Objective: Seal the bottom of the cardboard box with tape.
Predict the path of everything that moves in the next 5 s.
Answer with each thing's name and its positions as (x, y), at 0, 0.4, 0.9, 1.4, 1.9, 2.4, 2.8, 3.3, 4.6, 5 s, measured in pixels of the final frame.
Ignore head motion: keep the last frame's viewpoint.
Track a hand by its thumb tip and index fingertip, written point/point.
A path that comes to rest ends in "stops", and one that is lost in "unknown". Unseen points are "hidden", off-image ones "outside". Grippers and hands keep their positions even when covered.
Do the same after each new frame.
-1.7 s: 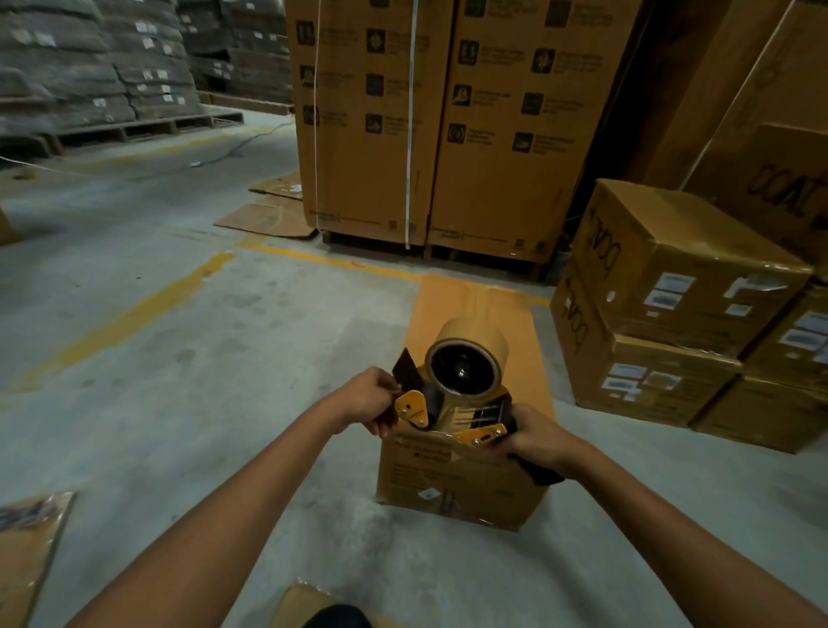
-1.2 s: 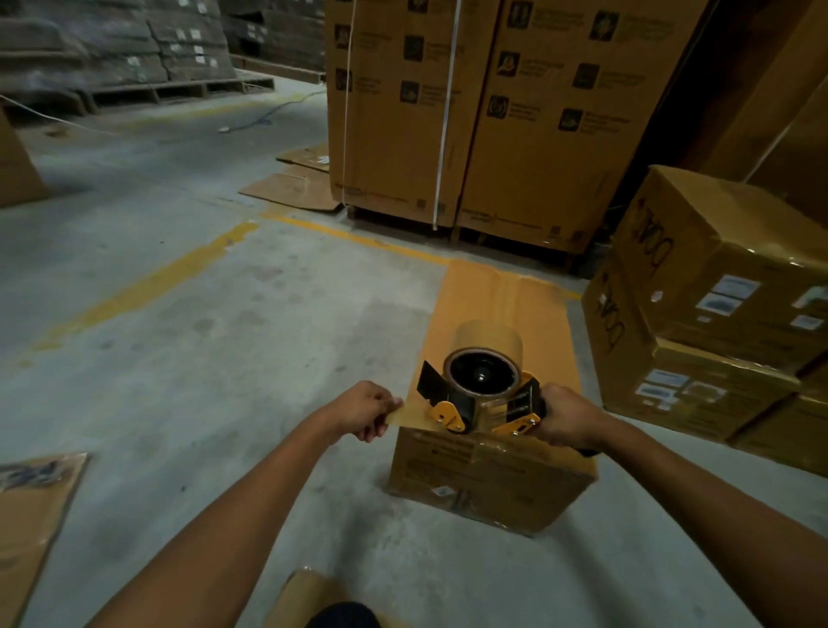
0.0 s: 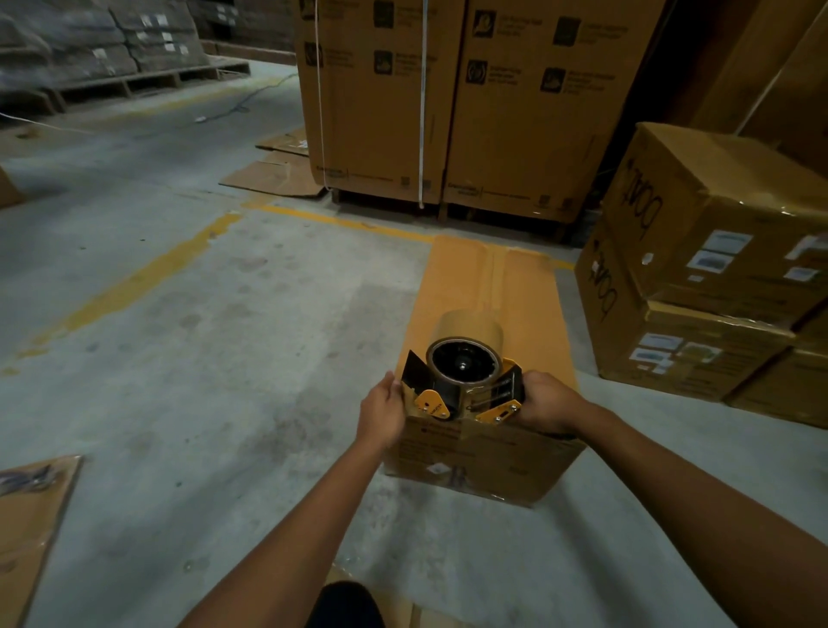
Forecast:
orange and black tape dispenser: (463, 383) (481, 387) (500, 390) (554, 404) (557, 405) (560, 407) (574, 412) (608, 425) (648, 473) (616, 491)
left hand: (395, 379)/(391, 372) (396, 381)/(402, 380) (453, 394)/(443, 364) (459, 406)/(448, 369) (446, 417)/(442, 393) (529, 428)/(517, 388) (522, 428)/(519, 385) (591, 450)/(577, 410) (588, 446)/(580, 412) (582, 439)/(566, 426)
right hand: (488, 418)/(494, 409) (520, 420)/(529, 416) (548, 423)/(555, 419) (600, 439)/(606, 430) (603, 440)/(614, 434) (606, 443)/(617, 436) (632, 445)/(645, 436) (675, 462)/(683, 454) (666, 531)/(673, 534) (592, 527)/(596, 527)

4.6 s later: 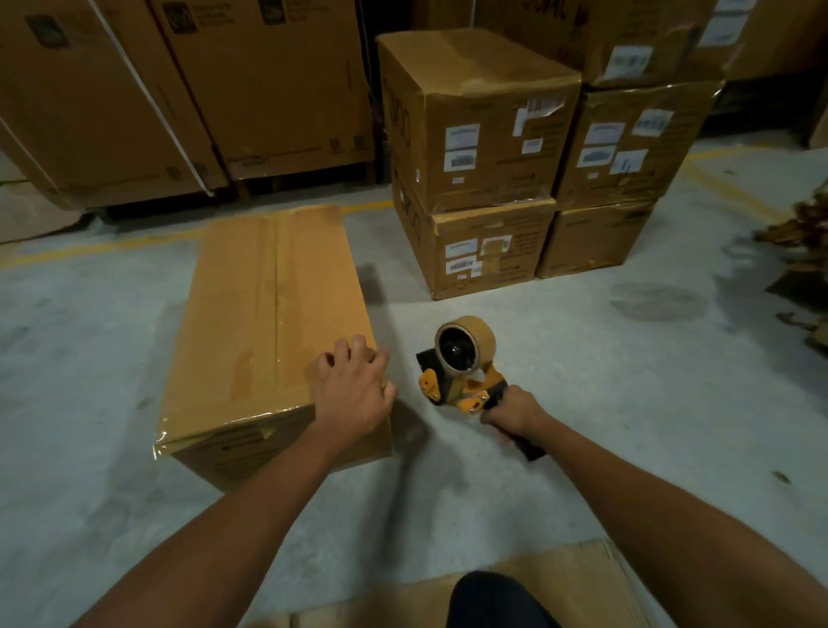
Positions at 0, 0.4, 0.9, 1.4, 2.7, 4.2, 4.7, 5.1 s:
orange and black tape dispenser: (467, 377) (459, 400) (460, 409) stops
taped brown cardboard box: (274, 343) (274, 343) (274, 343) (274, 343) (274, 343) (205, 404) (192, 402) (245, 436)
left hand: (389, 386)/(378, 356) (384, 382)/(375, 373) (358, 391)/(349, 348) (232, 432)/(245, 378) (210, 393)/(210, 397) (255, 309)/(241, 302) (277, 298)/(271, 276) (358, 368)/(344, 335)
right hand: (489, 421)/(493, 421) (445, 444)/(450, 442) (362, 349)/(355, 343) (280, 418)/(318, 379) (276, 420)/(328, 376) (287, 307)/(306, 294) (303, 289)/(341, 267) (393, 347)/(442, 334)

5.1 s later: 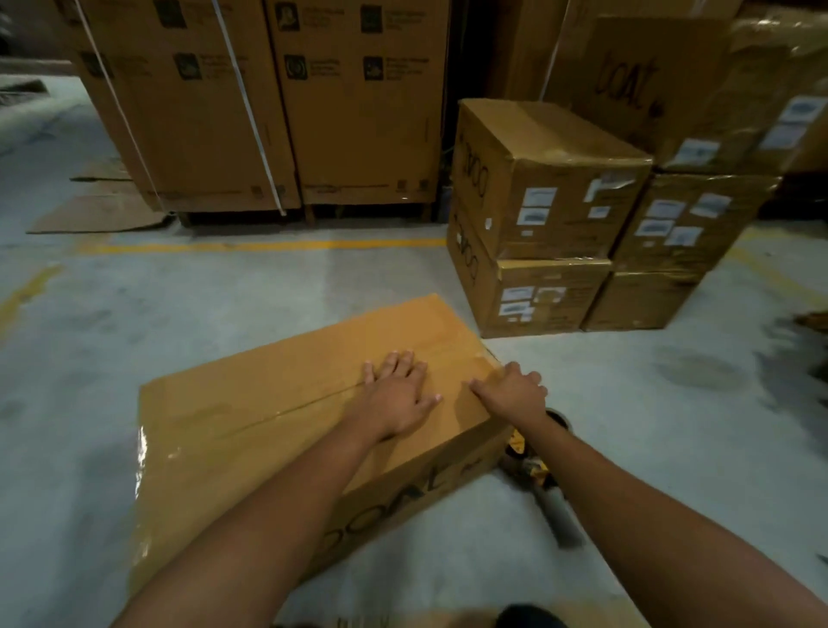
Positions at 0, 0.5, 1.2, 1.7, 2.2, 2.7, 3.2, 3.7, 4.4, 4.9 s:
orange and black tape dispenser: (533, 456) (533, 456) (504, 483) (507, 470) (552, 333) (507, 312) (467, 308) (463, 315) (456, 324) (455, 321)
taped brown cardboard box: (310, 440) (246, 455) (254, 451) stops
left hand: (438, 391)/(422, 359) (417, 414)/(396, 381) (440, 372)/(429, 349) (442, 374)/(429, 349) (466, 333)/(472, 365) (436, 335)/(448, 367) (398, 312)/(401, 321) (400, 309)/(394, 313) (398, 317)/(390, 323) (399, 314)/(402, 326)
right hand: (467, 376)/(509, 371) (430, 432)/(453, 419) (492, 491)/(508, 528) (504, 530)/(516, 526) (537, 394)/(552, 393) (514, 380)/(517, 380) (466, 355)/(465, 357) (457, 359)/(457, 361) (448, 368)/(448, 370) (453, 369)/(454, 369)

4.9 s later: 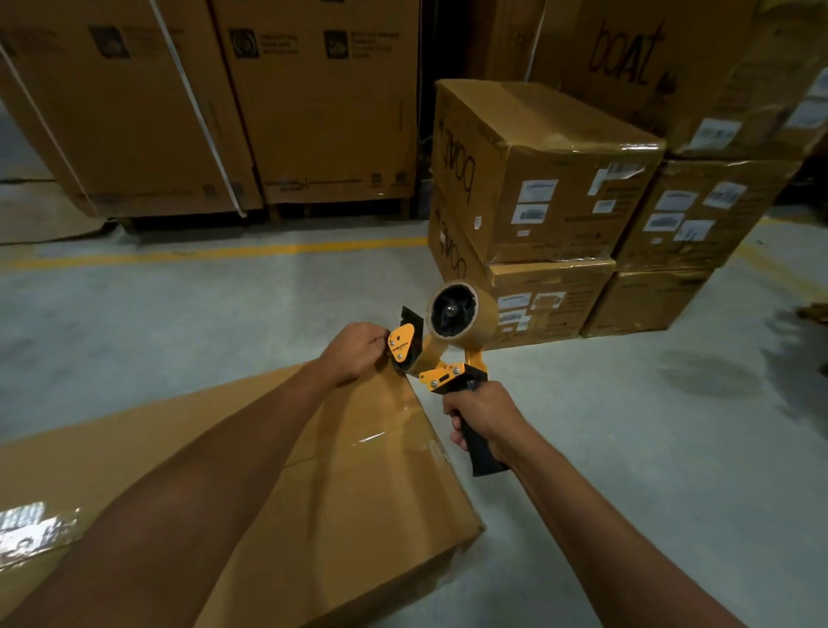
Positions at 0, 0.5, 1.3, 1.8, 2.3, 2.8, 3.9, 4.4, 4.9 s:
orange and black tape dispenser: (448, 350) (468, 377) (486, 407) (510, 416) (546, 458) (560, 482) (556, 484) (592, 529) (534, 491)
left hand: (377, 338)/(382, 352) (395, 360)/(406, 355) (436, 580)/(407, 451) (453, 531)/(416, 427) (462, 521)/(419, 423) (453, 517)/(484, 451) (455, 512)/(490, 465) (463, 512)/(497, 475) (500, 485)/(484, 492)
right hand: (448, 412)/(449, 412) (473, 451)/(474, 448) (500, 504)/(506, 506) (549, 521)/(549, 518) (601, 585)/(603, 581) (616, 625)/(619, 620) (629, 620)/(622, 611) outside (533, 546)/(539, 559)

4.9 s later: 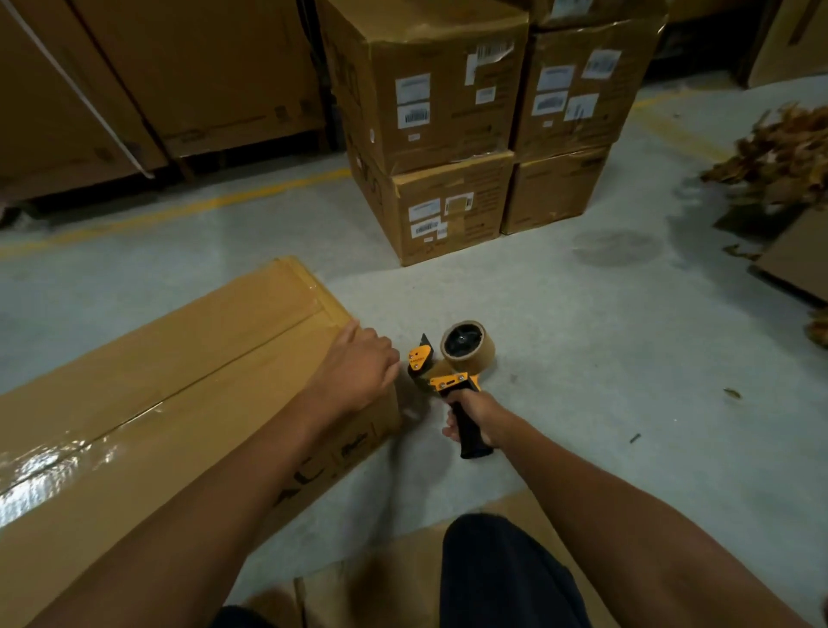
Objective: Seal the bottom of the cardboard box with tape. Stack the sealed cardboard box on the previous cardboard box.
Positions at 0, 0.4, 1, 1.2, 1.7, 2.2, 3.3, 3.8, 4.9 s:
orange and black tape dispenser: (454, 369) (465, 388) stops
taped brown cardboard box: (181, 434) (181, 434) (181, 434) (181, 434) (181, 434) (181, 434) (212, 400) (222, 379) (259, 276)
left hand: (397, 358)/(389, 368) (394, 345)/(360, 313) (327, 317)/(322, 286) (307, 279)/(307, 261) (293, 248)/(292, 268) (301, 261)/(292, 268) (329, 369)/(323, 342) (206, 452)/(119, 469) outside
right hand: (446, 406)/(450, 413) (460, 404)/(475, 411) (327, 326)/(336, 303) (323, 318)/(339, 301) (303, 281)/(311, 288) (318, 309)/(320, 277) (368, 353)/(374, 376) (265, 446)/(288, 430) (315, 170)/(365, 171)

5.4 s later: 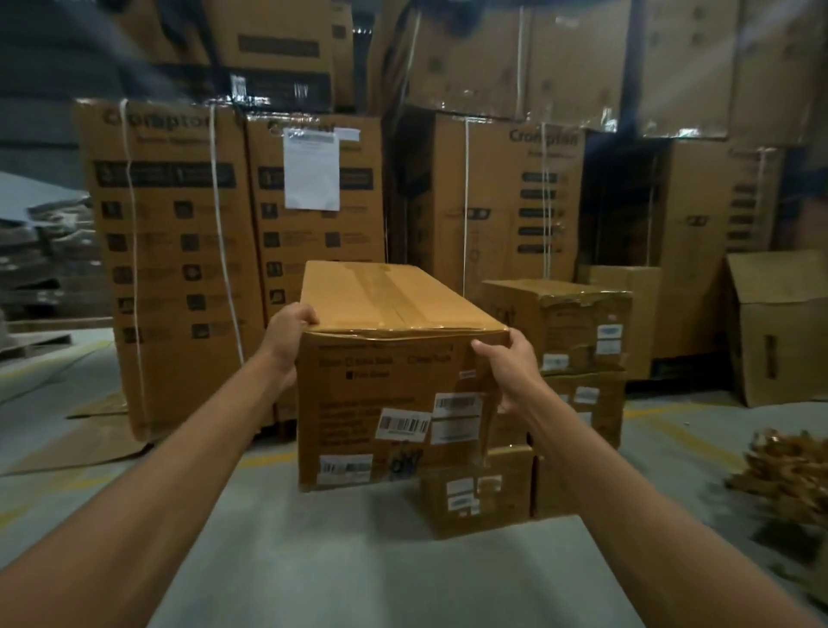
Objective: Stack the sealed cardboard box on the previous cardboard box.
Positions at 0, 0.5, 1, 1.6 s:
taped brown cardboard box: (395, 369) (458, 320) (457, 300) (457, 293)
left hand: (319, 317)/(330, 316) (404, 283)/(396, 276) (425, 289)/(429, 284) (434, 283)/(436, 281)
right hand: (476, 341)/(486, 332) (496, 282)/(523, 283) (503, 283)/(502, 287) (500, 284)/(503, 287)

